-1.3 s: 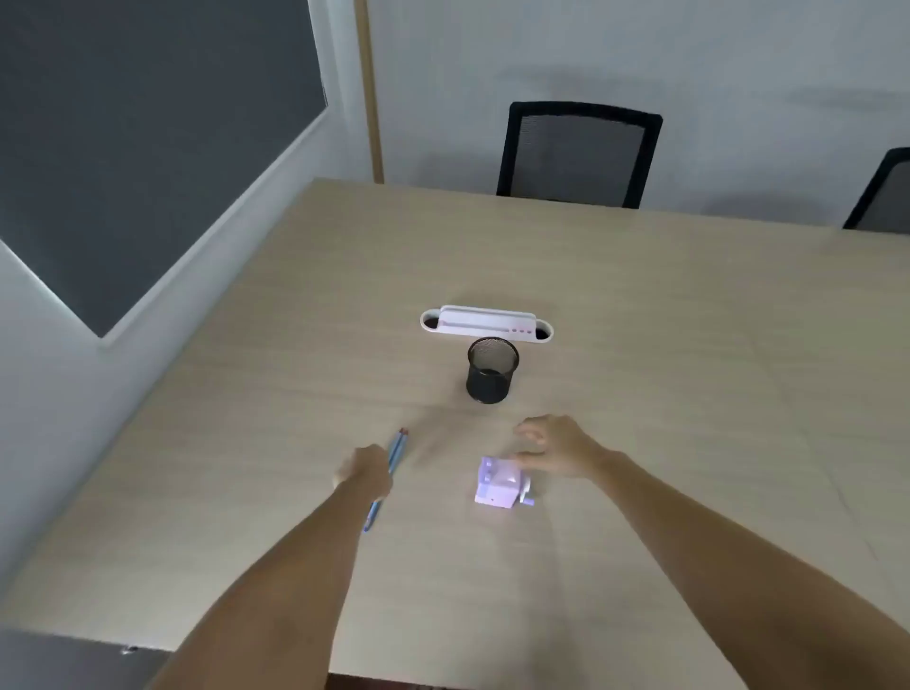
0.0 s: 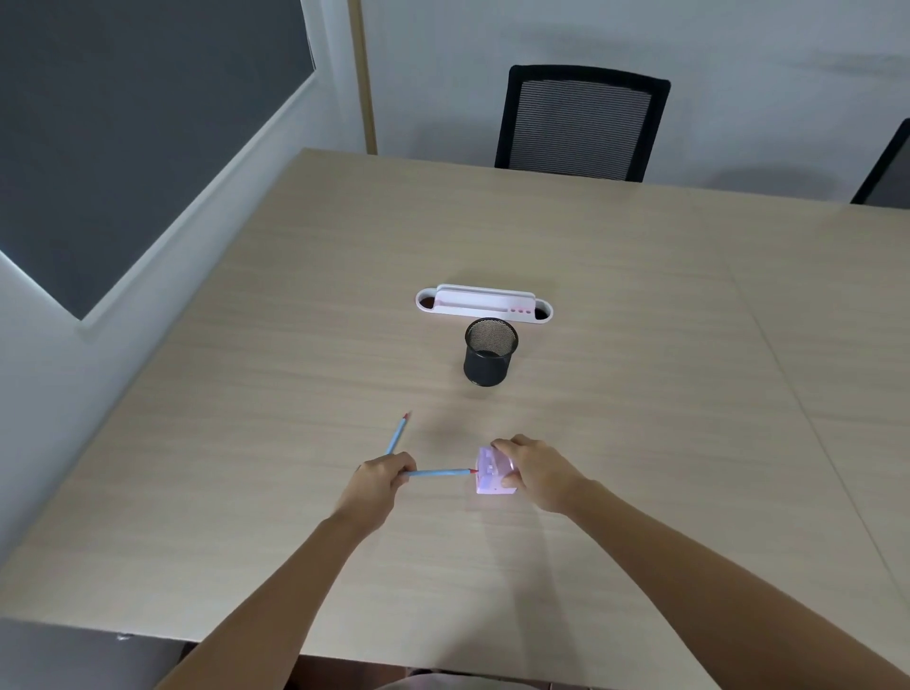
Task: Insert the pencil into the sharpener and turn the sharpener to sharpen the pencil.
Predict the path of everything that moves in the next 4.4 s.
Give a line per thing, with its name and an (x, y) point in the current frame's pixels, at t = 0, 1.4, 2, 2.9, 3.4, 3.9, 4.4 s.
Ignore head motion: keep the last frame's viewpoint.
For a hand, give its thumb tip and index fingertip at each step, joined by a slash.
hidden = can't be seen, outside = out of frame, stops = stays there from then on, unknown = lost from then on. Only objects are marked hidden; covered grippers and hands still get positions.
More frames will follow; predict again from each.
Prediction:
left hand: (399, 475)/(408, 479) (494, 483)/(493, 415) (491, 488)/(491, 449) (499, 512)/(500, 478) (510, 497)/(505, 472) (493, 503)/(499, 473) (495, 508)/(501, 471)
right hand: (511, 475)/(500, 451) (531, 471)/(536, 429) (534, 489)/(529, 493) (543, 456)/(542, 461) (551, 463)/(550, 473) (536, 484)/(529, 490) (541, 439)/(537, 447)

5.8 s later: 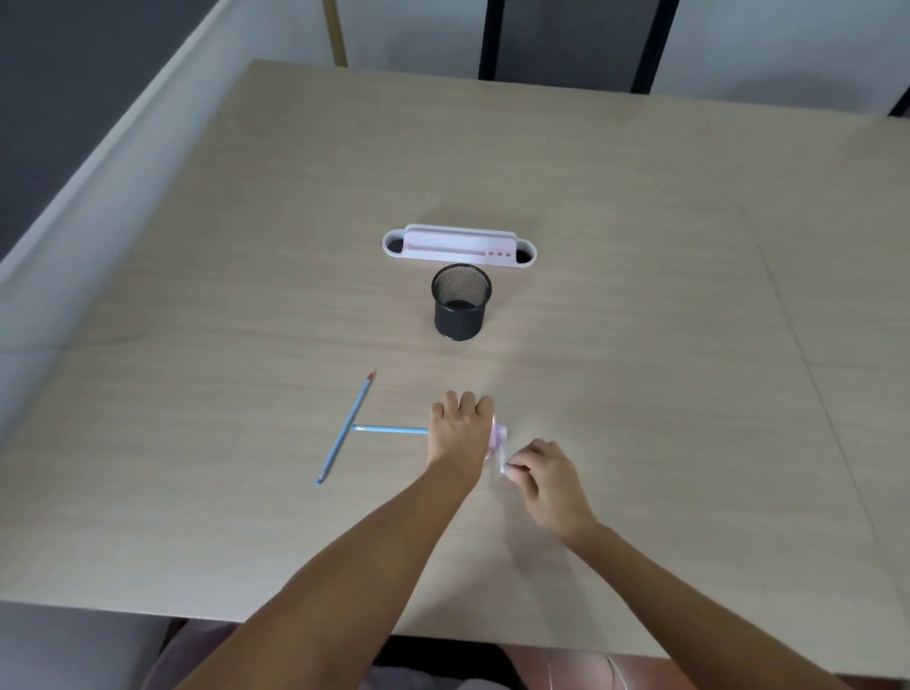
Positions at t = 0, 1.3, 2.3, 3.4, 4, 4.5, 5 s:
left hand: (465, 449)/(474, 418) (465, 447)/(475, 422) (460, 477)/(474, 442) (479, 468)/(480, 448) (469, 479)/(478, 442) (485, 455)/(480, 430) (469, 476)/(479, 448)
right hand: (514, 469)/(511, 477) (509, 469)/(512, 479) (520, 402)/(518, 419) (515, 435)/(507, 443) (511, 406)/(509, 421) (524, 438)/(516, 471) (517, 463)/(510, 489)

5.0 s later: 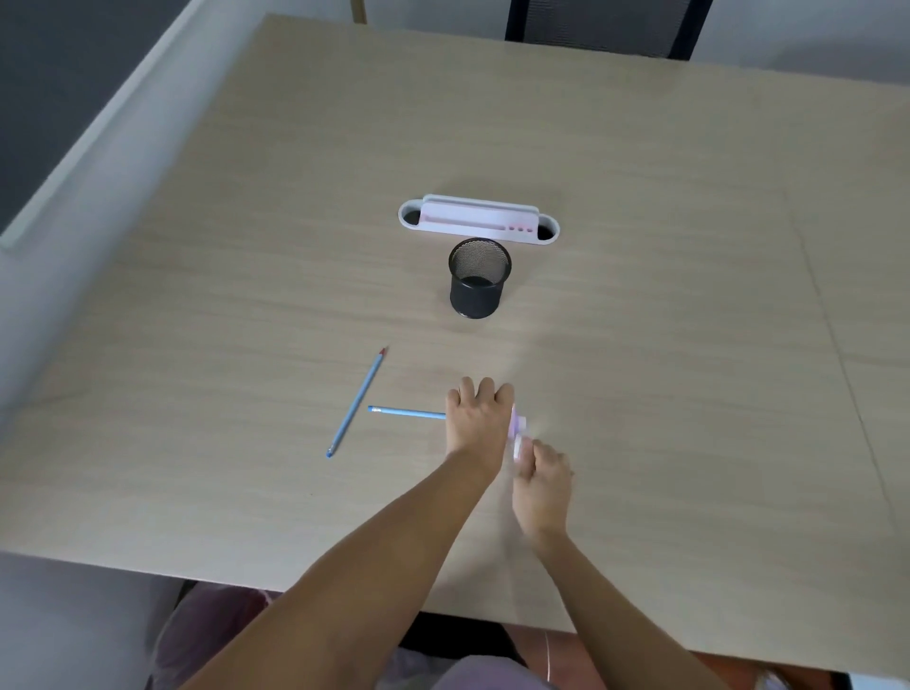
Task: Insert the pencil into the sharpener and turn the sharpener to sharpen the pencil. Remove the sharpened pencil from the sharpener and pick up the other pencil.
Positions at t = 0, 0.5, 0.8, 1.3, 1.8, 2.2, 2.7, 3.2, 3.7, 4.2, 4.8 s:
blue pencil: (419, 414) (421, 412) (421, 410) (421, 412) (421, 412) (423, 411) (422, 413) (424, 411) (426, 413) (423, 415) (388, 409)
left hand: (480, 456)/(492, 429) (484, 454)/(493, 428) (486, 439)/(495, 411) (483, 441)/(494, 430) (477, 457)/(493, 423) (476, 440)/(496, 410) (477, 461)/(492, 426) (478, 430)/(492, 403) (454, 420)/(474, 380) (459, 418)/(447, 435) (454, 430)/(413, 421)
right hand: (530, 446)/(521, 472) (530, 398)/(529, 414) (536, 447)/(526, 482) (530, 416)/(522, 429) (537, 385)/(541, 416) (534, 447)/(525, 461) (532, 382)/(531, 401) (539, 439)/(528, 455) (497, 455)/(507, 397) (500, 437)/(498, 402) (504, 433)/(498, 405)

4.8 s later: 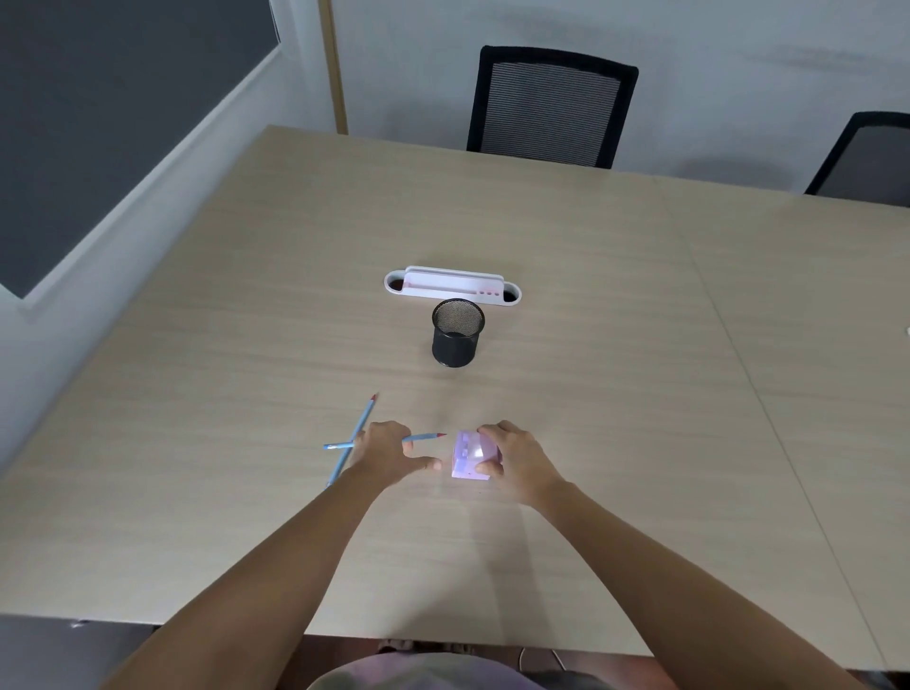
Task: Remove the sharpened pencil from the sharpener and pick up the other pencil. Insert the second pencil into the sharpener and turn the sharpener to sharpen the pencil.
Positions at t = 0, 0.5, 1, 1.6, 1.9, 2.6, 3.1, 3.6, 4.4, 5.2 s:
blue pencil: (385, 441) (348, 422) (321, 436) stops
blue pencil: (351, 442) (351, 442) (351, 442) (366, 453) (402, 478) (406, 446) (414, 448) (406, 445) stops
left hand: (443, 460)/(405, 455) (344, 425)/(354, 431) (321, 436)/(327, 429) (362, 449)/(350, 444) (385, 482)/(396, 481) (405, 439)/(416, 442) (422, 439)/(428, 448) (472, 473)/(481, 413) (472, 455)/(468, 436) (466, 471)/(470, 445)
right hand: (487, 461)/(480, 437) (485, 463)/(481, 440) (485, 463)/(480, 435) (484, 462)/(480, 433) (482, 463)/(480, 433) (483, 462)/(478, 432) (484, 465)/(476, 438) (518, 484)/(512, 467) (510, 471)/(512, 487) (511, 473)/(512, 495)

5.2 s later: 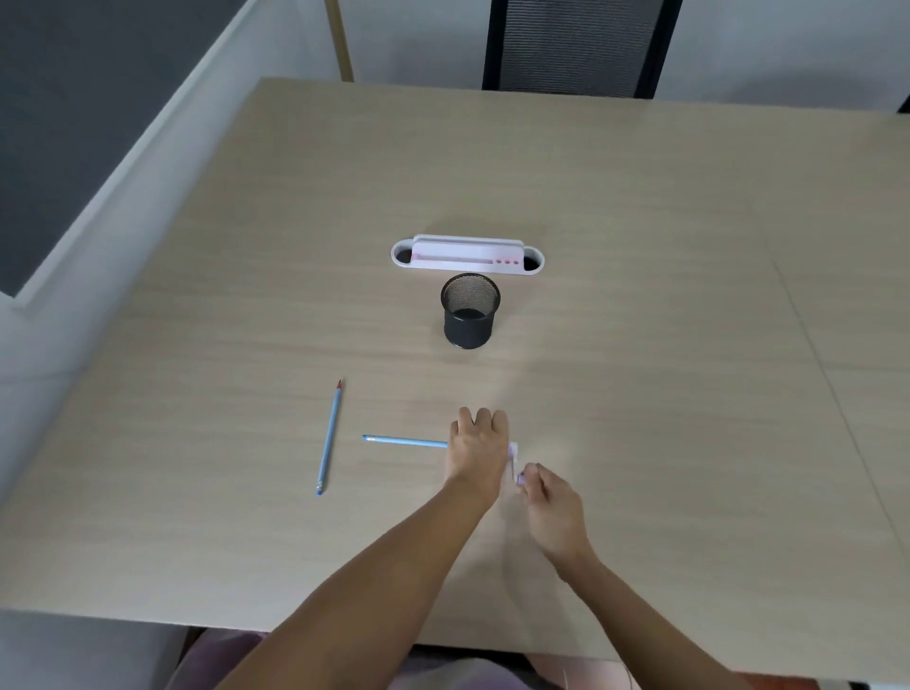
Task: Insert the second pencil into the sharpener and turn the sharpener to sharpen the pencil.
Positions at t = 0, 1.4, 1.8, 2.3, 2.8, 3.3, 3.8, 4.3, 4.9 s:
left hand: (481, 468)/(485, 439) (485, 471)/(489, 445) (483, 493)/(489, 455) (493, 469)/(490, 439) (477, 484)/(491, 449) (480, 480)/(492, 444) (493, 461)/(494, 433) (484, 490)/(492, 451) (486, 468)/(493, 434)
right hand: (529, 474)/(531, 501) (528, 469)/(526, 501) (516, 407)/(518, 424) (529, 450)/(526, 483) (527, 469)/(522, 481) (517, 413)/(518, 427) (531, 449)/(525, 481) (528, 436)/(521, 454) (521, 408)/(525, 427)

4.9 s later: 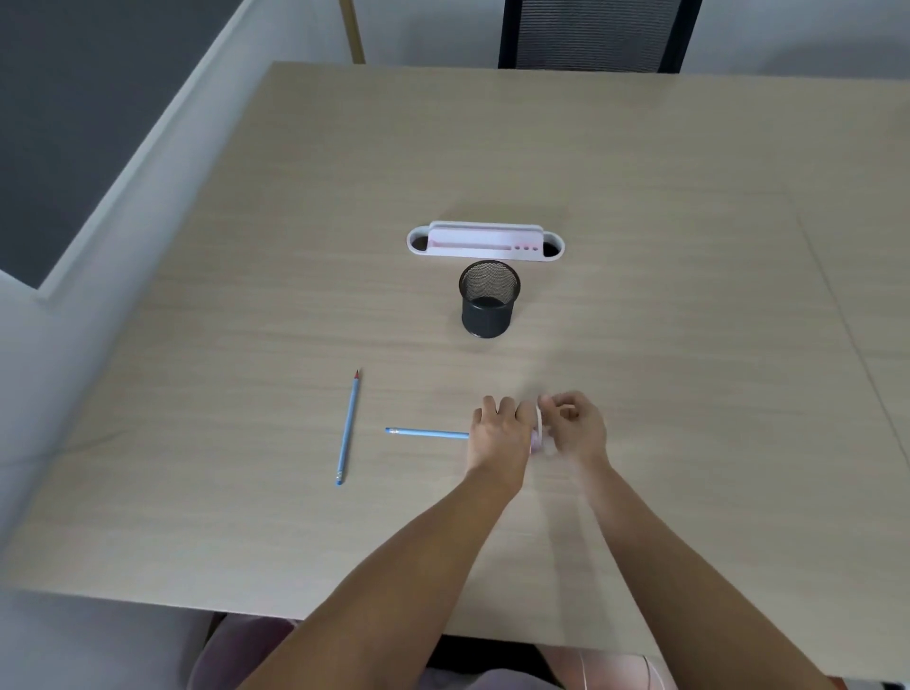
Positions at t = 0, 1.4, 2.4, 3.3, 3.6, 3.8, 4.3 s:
left hand: (506, 458)/(513, 424) (508, 457)/(510, 423) (503, 483)/(514, 448) (517, 462)/(511, 432) (511, 483)/(513, 443) (512, 477)/(515, 446) (506, 482)/(512, 446)
right hand: (542, 398)/(547, 418) (547, 398)/(554, 425) (552, 462)/(540, 475) (554, 417)/(562, 447) (548, 431)/(544, 445) (557, 465)/(549, 490) (550, 442)/(543, 455)

